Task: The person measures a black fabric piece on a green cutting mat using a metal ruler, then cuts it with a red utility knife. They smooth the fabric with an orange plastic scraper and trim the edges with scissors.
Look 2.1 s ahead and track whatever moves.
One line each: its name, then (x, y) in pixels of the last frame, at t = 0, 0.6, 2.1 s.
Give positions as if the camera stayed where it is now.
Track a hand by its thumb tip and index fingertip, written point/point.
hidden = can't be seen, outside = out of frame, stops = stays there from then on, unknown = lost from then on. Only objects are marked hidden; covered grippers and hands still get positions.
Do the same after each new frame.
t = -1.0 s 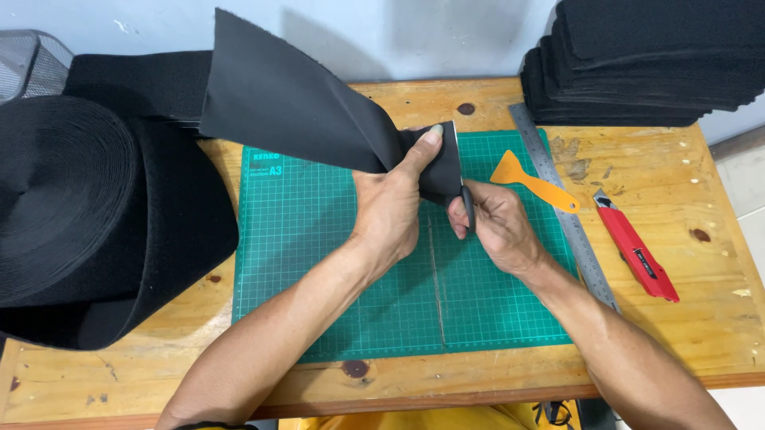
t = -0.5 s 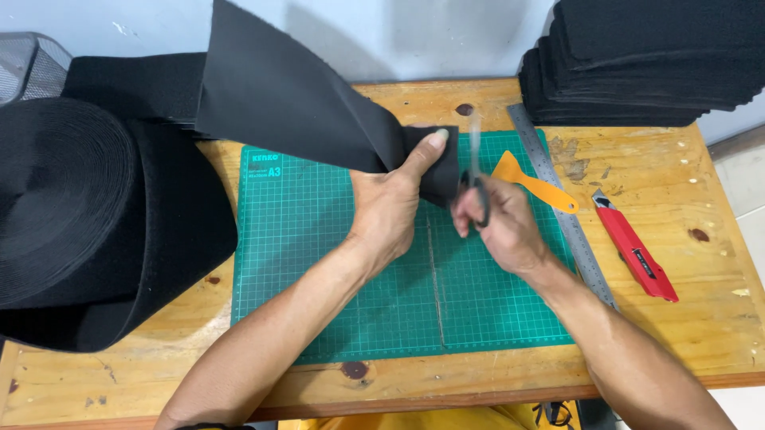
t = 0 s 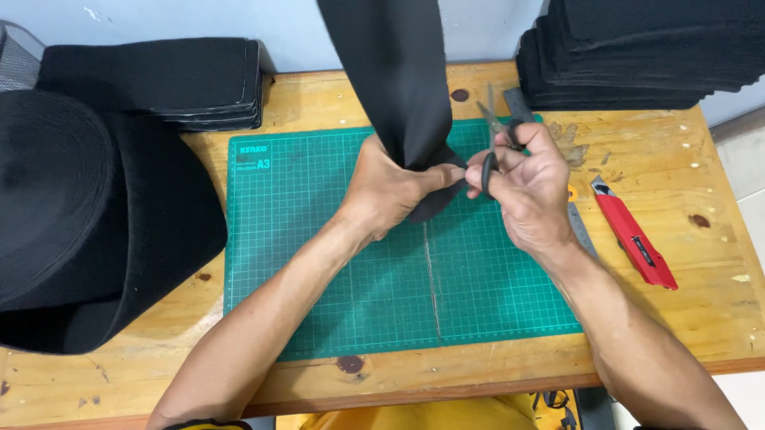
black fabric piece: (397, 78) (412, 78) (358, 63)
black-handled scissors: (495, 137) (488, 142) (450, 182)
left hand: (463, 169)/(447, 155) (445, 186)/(432, 159) (417, 149)/(402, 134)
right hand: (471, 165)/(501, 137) (464, 168)/(490, 145) (451, 203)/(462, 226)

